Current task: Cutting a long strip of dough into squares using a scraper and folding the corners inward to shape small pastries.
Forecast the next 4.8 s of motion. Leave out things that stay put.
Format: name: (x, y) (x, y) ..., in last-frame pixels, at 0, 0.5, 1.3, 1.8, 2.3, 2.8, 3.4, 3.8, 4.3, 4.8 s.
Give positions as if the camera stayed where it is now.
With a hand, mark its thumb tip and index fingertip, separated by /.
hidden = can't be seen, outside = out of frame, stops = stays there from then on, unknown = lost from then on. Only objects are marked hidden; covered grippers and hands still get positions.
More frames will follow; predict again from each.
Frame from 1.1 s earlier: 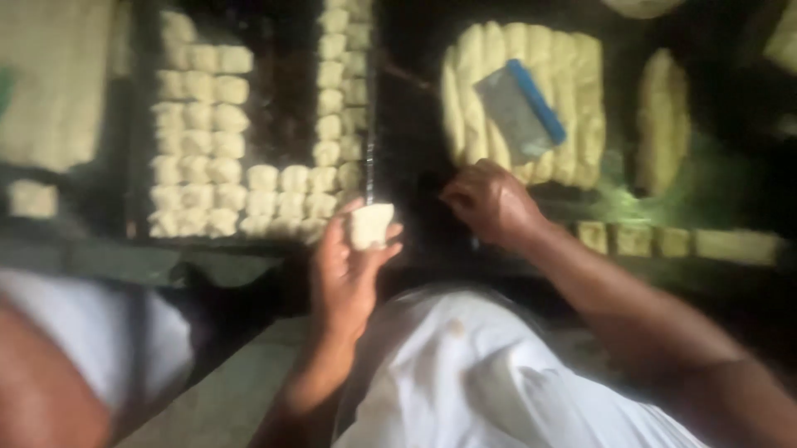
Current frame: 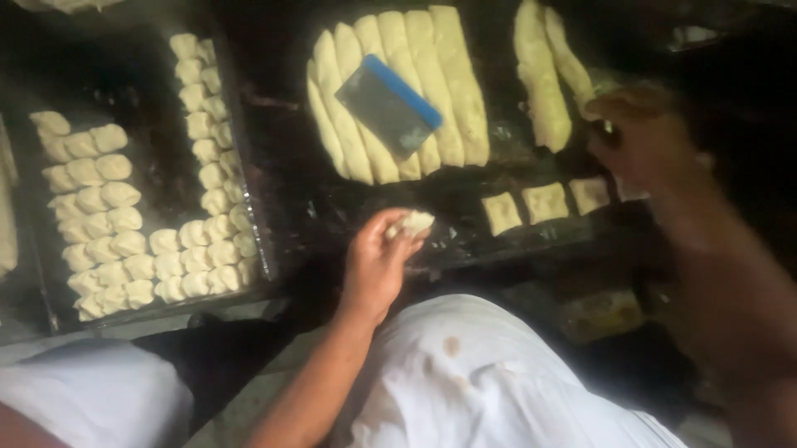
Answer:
dough square pastry piece: (412, 224) (598, 88) (494, 161) (463, 196) (392, 208) (336, 226) (191, 193) (238, 185) stops
flat dough square: (501, 213) (501, 213) (501, 213) (501, 213) (501, 213) (501, 213) (501, 213) (501, 213) (501, 213) (523, 218)
left hand: (408, 229)/(412, 211) (597, 84)/(598, 65) (495, 176)/(507, 165) (460, 213)/(460, 211) (398, 228)/(412, 210) (323, 238)/(332, 225) (144, 271)/(124, 256) (181, 214)/(183, 195) (195, 200)/(207, 190) (450, 221)/(445, 205)
right hand: (598, 129)/(592, 110) (596, 167)/(594, 161) (510, 190)/(525, 165) (466, 181)/(462, 173) (400, 221)/(401, 202) (332, 226)/(306, 217) (189, 189)/(191, 179) (277, 166)/(269, 153) (559, 161)/(554, 151) (528, 223)/(535, 213)

